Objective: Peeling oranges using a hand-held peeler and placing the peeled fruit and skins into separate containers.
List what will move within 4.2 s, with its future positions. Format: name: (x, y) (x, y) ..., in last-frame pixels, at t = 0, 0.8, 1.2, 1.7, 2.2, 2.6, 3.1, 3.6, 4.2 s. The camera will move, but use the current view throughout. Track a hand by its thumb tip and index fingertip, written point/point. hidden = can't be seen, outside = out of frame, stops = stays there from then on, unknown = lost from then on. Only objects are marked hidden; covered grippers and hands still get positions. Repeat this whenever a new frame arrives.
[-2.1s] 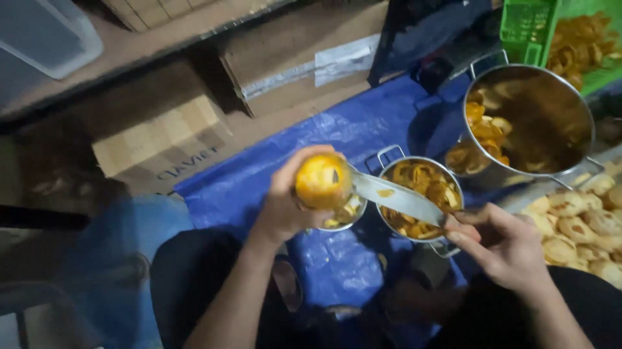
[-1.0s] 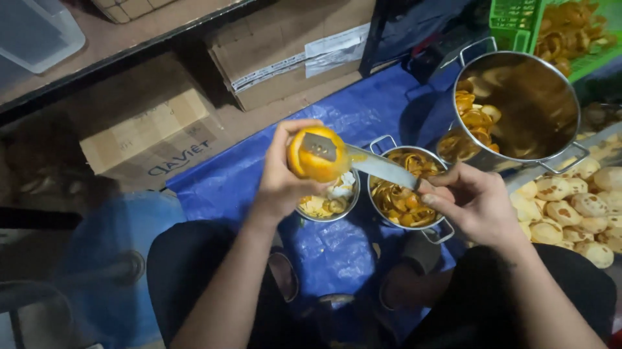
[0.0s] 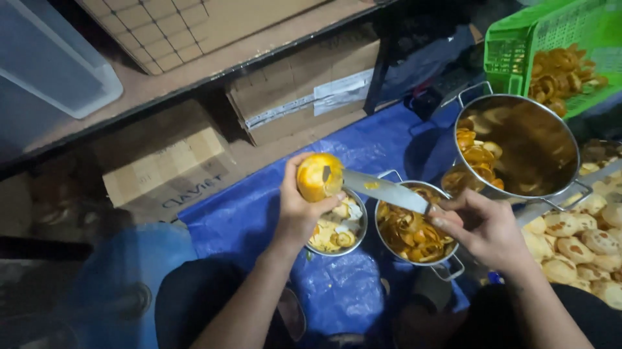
orange: (320, 177) (317, 180) (317, 181) (332, 193) (336, 191) (340, 197) (329, 182) (327, 184) (333, 190)
left hand: (345, 199)/(318, 159) (333, 209)/(325, 153) (333, 209)/(328, 153) (348, 223)/(344, 165) (347, 223)/(349, 161) (345, 230)/(343, 156) (357, 204)/(323, 156) (350, 211)/(332, 155) (344, 224)/(343, 161)
right hand: (433, 222)/(441, 217) (445, 222)/(448, 217) (437, 226)/(445, 217) (433, 227)/(438, 217) (438, 224)/(444, 214) (440, 228)/(446, 219) (423, 225)/(436, 218) (432, 222)/(450, 221) (433, 224)/(440, 215)

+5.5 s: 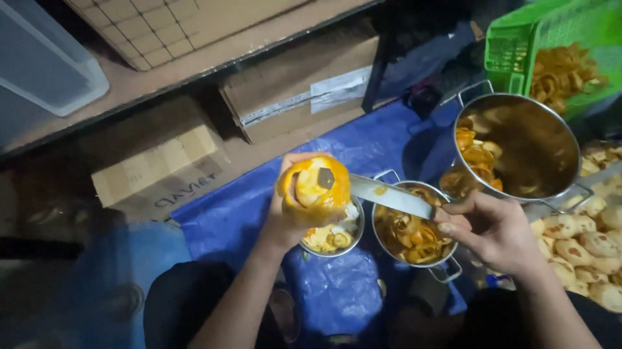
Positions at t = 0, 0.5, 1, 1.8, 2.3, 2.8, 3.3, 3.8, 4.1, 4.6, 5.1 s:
orange: (314, 189) (314, 187) (311, 185) (306, 179) (312, 171) (303, 191) (297, 174) (298, 177) (295, 178) (304, 178) (304, 178)
steel knife: (393, 198) (388, 193) (387, 193) (389, 187) (380, 181) (417, 184) (373, 194) (371, 198) (372, 200) (370, 205) (370, 199)
left hand: (343, 218)/(319, 160) (339, 219)/(315, 153) (321, 214)/(313, 152) (330, 192)/(310, 149) (330, 188)/(313, 165) (314, 216)/(301, 169) (323, 197)/(290, 155) (320, 204)/(292, 155) (319, 206)/(292, 154) (329, 206)/(296, 156) (327, 204)/(299, 157)
right hand: (440, 228)/(443, 219) (436, 223)/(444, 218) (434, 224)/(439, 213) (441, 219)/(445, 212) (418, 211)/(425, 213) (458, 218)/(467, 217) (426, 230)/(436, 223) (422, 237)/(428, 227) (420, 240)/(428, 231) (424, 243)/(434, 237) (419, 240)/(429, 231)

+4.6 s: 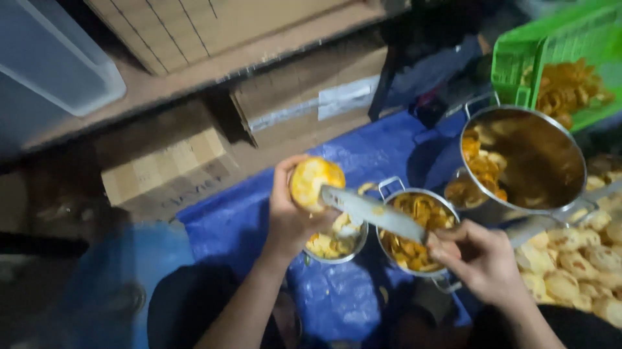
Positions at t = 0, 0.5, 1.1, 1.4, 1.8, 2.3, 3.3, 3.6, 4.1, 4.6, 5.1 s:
orange: (317, 184) (317, 183) (327, 197) (332, 198) (319, 188) (324, 193) (323, 187) (320, 191) (336, 199) (335, 202) (345, 206)
steel knife: (378, 213) (378, 207) (381, 207) (388, 208) (389, 209) (386, 210) (387, 211) (387, 211) (385, 214) (391, 212) (391, 215)
left hand: (341, 212)/(310, 162) (338, 210)/(312, 163) (347, 224)/(328, 170) (347, 231)/(332, 169) (341, 218)/(314, 166) (337, 228)/(326, 163) (335, 218)/(320, 163) (334, 224)/(320, 165) (352, 233)/(343, 174) (346, 237)/(344, 176) (352, 246)/(346, 171)
right hand: (432, 253)/(442, 248) (427, 249)/(437, 242) (434, 247)/(441, 239) (440, 245)/(443, 236) (439, 247)/(445, 236) (436, 246)/(449, 241) (439, 247)/(446, 237) (439, 248)/(450, 241) (436, 246)/(446, 233) (444, 246)/(449, 237) (444, 248)/(449, 237)

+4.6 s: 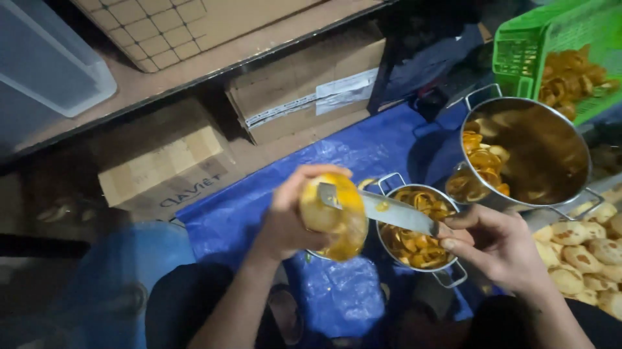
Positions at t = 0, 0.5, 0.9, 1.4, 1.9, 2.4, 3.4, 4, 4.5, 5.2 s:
orange: (328, 202) (338, 206) (322, 189) (323, 196) (332, 193) (322, 193) (332, 195) (330, 205) (341, 198) (336, 198)
left hand: (340, 238)/(338, 174) (346, 248)/(339, 169) (333, 222)/(320, 165) (335, 228)/(324, 169) (336, 229)/(323, 157) (328, 217)/(326, 171) (343, 221)/(333, 167) (342, 235)/(337, 176) (352, 234)/(347, 170) (351, 225)/(339, 175)

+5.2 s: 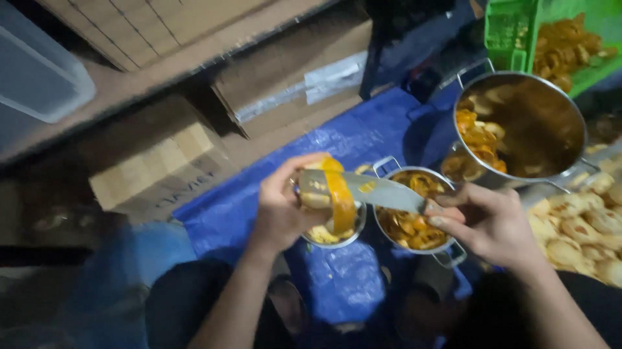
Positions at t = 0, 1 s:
orange: (322, 184) (315, 171)
left hand: (338, 209)/(324, 160) (323, 192)/(308, 154)

